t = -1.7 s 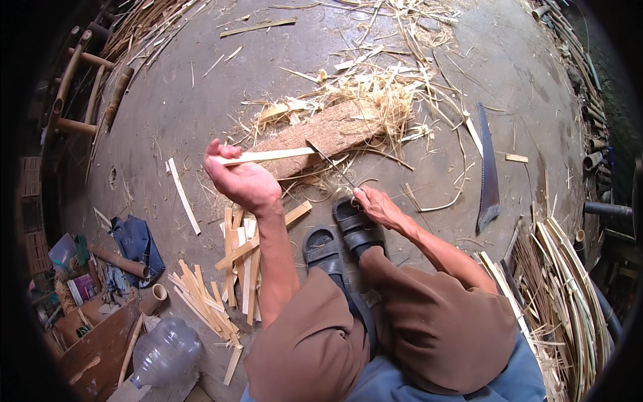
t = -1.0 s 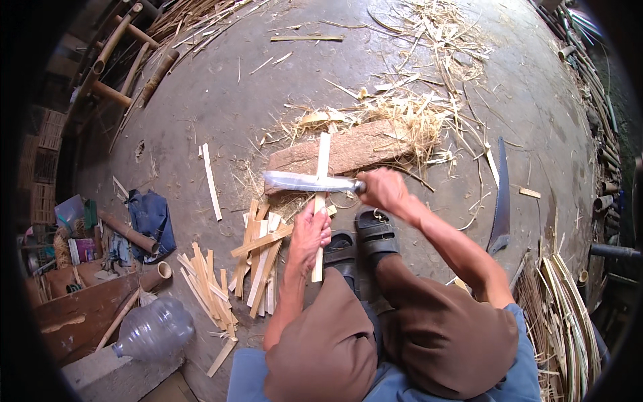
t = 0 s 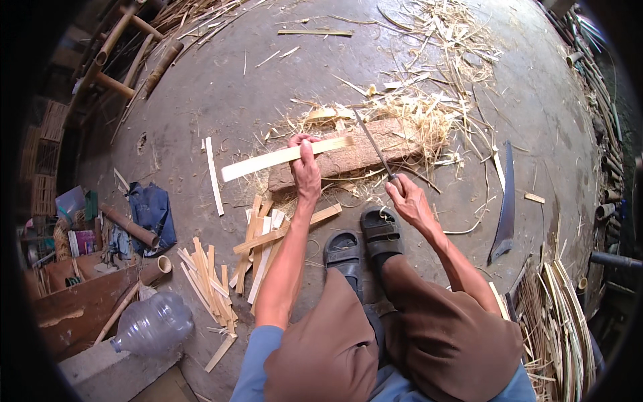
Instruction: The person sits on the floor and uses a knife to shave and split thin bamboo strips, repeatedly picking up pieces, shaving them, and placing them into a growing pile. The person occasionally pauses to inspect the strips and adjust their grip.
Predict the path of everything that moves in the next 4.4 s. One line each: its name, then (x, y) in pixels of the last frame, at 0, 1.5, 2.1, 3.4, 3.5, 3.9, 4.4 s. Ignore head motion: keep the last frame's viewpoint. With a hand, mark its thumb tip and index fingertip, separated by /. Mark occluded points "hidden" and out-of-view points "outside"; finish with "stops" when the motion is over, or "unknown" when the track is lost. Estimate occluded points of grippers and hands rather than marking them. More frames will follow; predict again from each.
knife with wooden handle: (376, 149) (338, 181) (352, 187) (352, 189) (351, 189) (327, 186) (364, 176)
flat bamboo strip: (286, 156) (300, 180) (301, 172) (306, 204) (304, 202) (295, 183) (300, 184)
left hand: (306, 143)/(307, 135) (259, 192)/(276, 193) (267, 186)/(281, 192) (289, 202)/(307, 205) (263, 201)/(295, 199) (243, 202)/(260, 200) (261, 190)/(281, 190)
right hand: (389, 185)/(395, 186) (358, 207)/(367, 206) (363, 206)/(370, 203) (364, 207)/(373, 206) (363, 208)/(372, 205) (352, 213)/(361, 210) (378, 200)/(385, 202)

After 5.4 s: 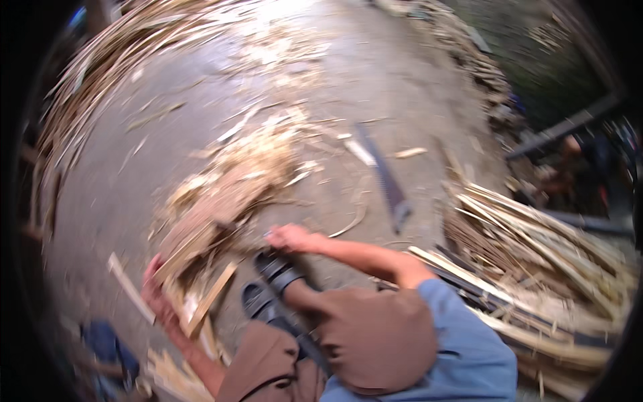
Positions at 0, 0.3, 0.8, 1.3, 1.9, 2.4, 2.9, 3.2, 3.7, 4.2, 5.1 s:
knife with wooden handle: (244, 235) (237, 239) (237, 239) (237, 239) (237, 239) (237, 239) (237, 239) (237, 239) (254, 224) (247, 228) (219, 237)
flat bamboo strip: (184, 256) (169, 283) (194, 301) (200, 299) (198, 300) (190, 297) (203, 295) (219, 293) (163, 268) (143, 257) (200, 284)
left hand: (158, 270)/(159, 257) (110, 282)/(124, 276) (128, 267)/(145, 265) (156, 260)/(172, 261) (136, 263)/(153, 259) (128, 262)/(148, 257) (141, 258)/(159, 253) (165, 243)/(185, 243) (113, 275)/(124, 256) (112, 271)/(123, 256) (161, 273)/(169, 266)
right hand: (275, 237)/(284, 235) (214, 279)/(203, 245) (217, 310)/(227, 300) (212, 242)/(209, 191) (242, 332)/(230, 312) (246, 326)/(267, 314) (227, 287)/(233, 286) (214, 287)/(223, 283) (282, 244)/(278, 225) (278, 243)/(278, 236) (246, 281)/(270, 288)

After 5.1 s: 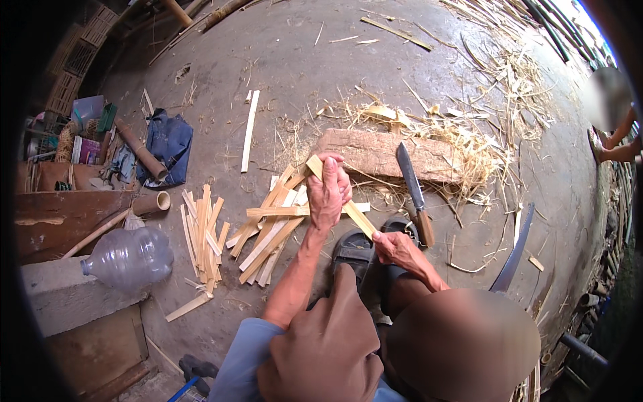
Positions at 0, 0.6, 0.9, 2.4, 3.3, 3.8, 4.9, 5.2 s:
knife with wooden handle: (414, 189) (416, 181) (413, 184) (452, 153) (454, 139) (444, 146) (447, 191) (451, 191)
flat bamboo strip: (344, 199) (323, 133) (358, 133) (419, 160) (436, 160) (425, 167) (421, 193) (423, 192)
left hand: (329, 158)/(341, 161) (253, 112)/(300, 97) (334, 113)/(360, 120) (419, 157)/(421, 168) (436, 156)/(437, 167) (405, 157)/(420, 155) (459, 245)/(467, 224) (460, 246)/(467, 227)
right hand: (375, 233)/(382, 255) (417, 210)/(432, 192) (419, 217)/(432, 195) (447, 192)/(427, 178) (452, 203)/(449, 173) (445, 197)/(448, 169) (445, 250)/(445, 257) (447, 252)/(447, 254)

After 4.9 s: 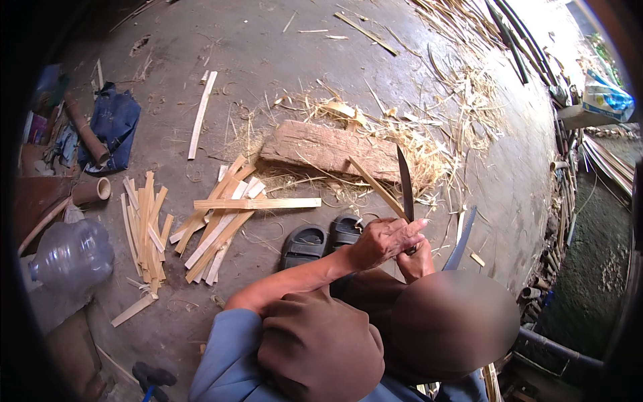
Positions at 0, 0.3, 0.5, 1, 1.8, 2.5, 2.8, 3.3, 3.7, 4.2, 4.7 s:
knife with wooden handle: (407, 191) (409, 192) (405, 191) (391, 191) (419, 156) (419, 127) (384, 141) (385, 153) (362, 183) (342, 180) (348, 162)
flat bamboo strip: (382, 191) (383, 189) (384, 190) (387, 194) (413, 164) (417, 150) (390, 157) (399, 175) (376, 200) (370, 200) (378, 188)
wooden chopping block: (332, 153) (332, 153) (332, 153) (332, 153) (335, 130) (332, 168) stops
left hand: (416, 241)/(427, 222) (416, 242)/(426, 225) (415, 241)/(427, 229) (413, 248)/(423, 238) (322, 152)/(332, 101) (317, 196)/(319, 148) (334, 174)/(324, 146) (411, 230)/(383, 165) (428, 238)/(427, 220) (434, 243)/(426, 235) (443, 224)/(437, 215)
right hand: (398, 245)/(397, 252) (399, 247)/(399, 249) (397, 245)/(397, 247) (389, 244)/(392, 243) (425, 198)/(423, 200) (416, 194)/(423, 166) (390, 198)/(393, 182) (388, 213)/(389, 200) (348, 271)/(345, 260) (279, 317)/(284, 310) (310, 281)/(311, 268)

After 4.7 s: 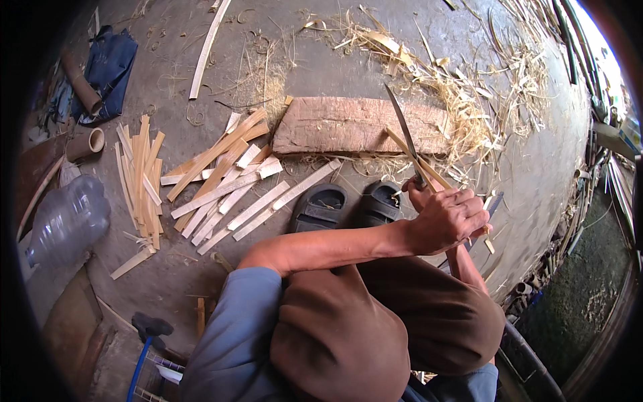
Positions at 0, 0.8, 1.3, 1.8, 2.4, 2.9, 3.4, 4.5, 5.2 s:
knife with wooden handle: (408, 141) (390, 119) (394, 142) (391, 150) (404, 127) (468, 82) (412, 143) (328, 105) (382, 110)
flat bamboo strip: (430, 173) (418, 159) (134, 151) (139, 151) hidden hidden hidden hidden hidden
flat bamboo strip: (227, 189) (227, 189) (227, 189) (225, 199) (365, 147) (514, 248) (481, 186) (467, 180) (501, 185)
left hand: (485, 228)/(482, 218) (490, 175)/(470, 153) (174, 114)/(146, 94) (246, 190)/(238, 175) (295, 84)/(310, 84) (445, 193)/(453, 165) (343, 77)/(356, 74) (301, 83)/(307, 66) (380, 71)/(352, 42)
right hand: (336, 295)/(338, 276) (391, 163)/(396, 162) (398, 181)/(396, 175) (391, 190)/(394, 178) (377, 190)/(409, 149) (397, 172)/(463, 128) (398, 199)/(415, 169) (344, 165)/(349, 166) (374, 150)/(365, 162)

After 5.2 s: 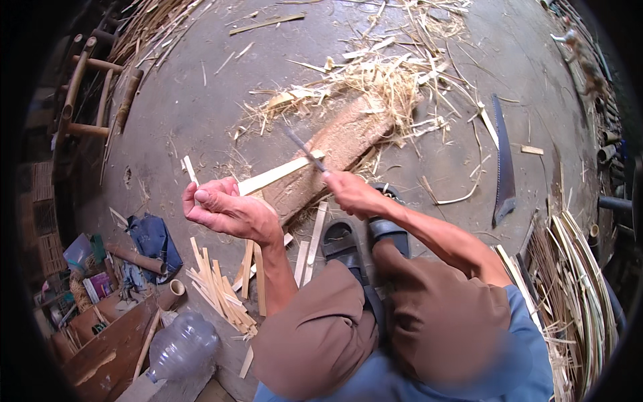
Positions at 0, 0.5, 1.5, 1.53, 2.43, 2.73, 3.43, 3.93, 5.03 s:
knife with wooden handle: (305, 151) (286, 180) (356, 92) (356, 81) (297, 222) (363, 87) (263, 203) (331, 155) (294, 109)
flat bamboo strip: (267, 178) (267, 178) (307, 240) (300, 246) (284, 228) (251, 232) (257, 202) (248, 207) (347, 172)
left hand: (197, 195)/(192, 186) (204, 188)/(191, 181) (326, 248)/(324, 225) (319, 247)/(316, 225) (298, 226)/(306, 228) (293, 243)/(296, 236) (200, 223)/(205, 215) (213, 222)/(202, 199) (336, 180)/(327, 164)
right hand: (323, 181)/(331, 191) (302, 193)/(312, 196) (375, 110)/(374, 114) (374, 111)/(372, 114) (343, 200)/(338, 197) (385, 119)/(386, 120) (314, 212)/(320, 204) (354, 177)/(360, 186) (333, 166)/(336, 134)

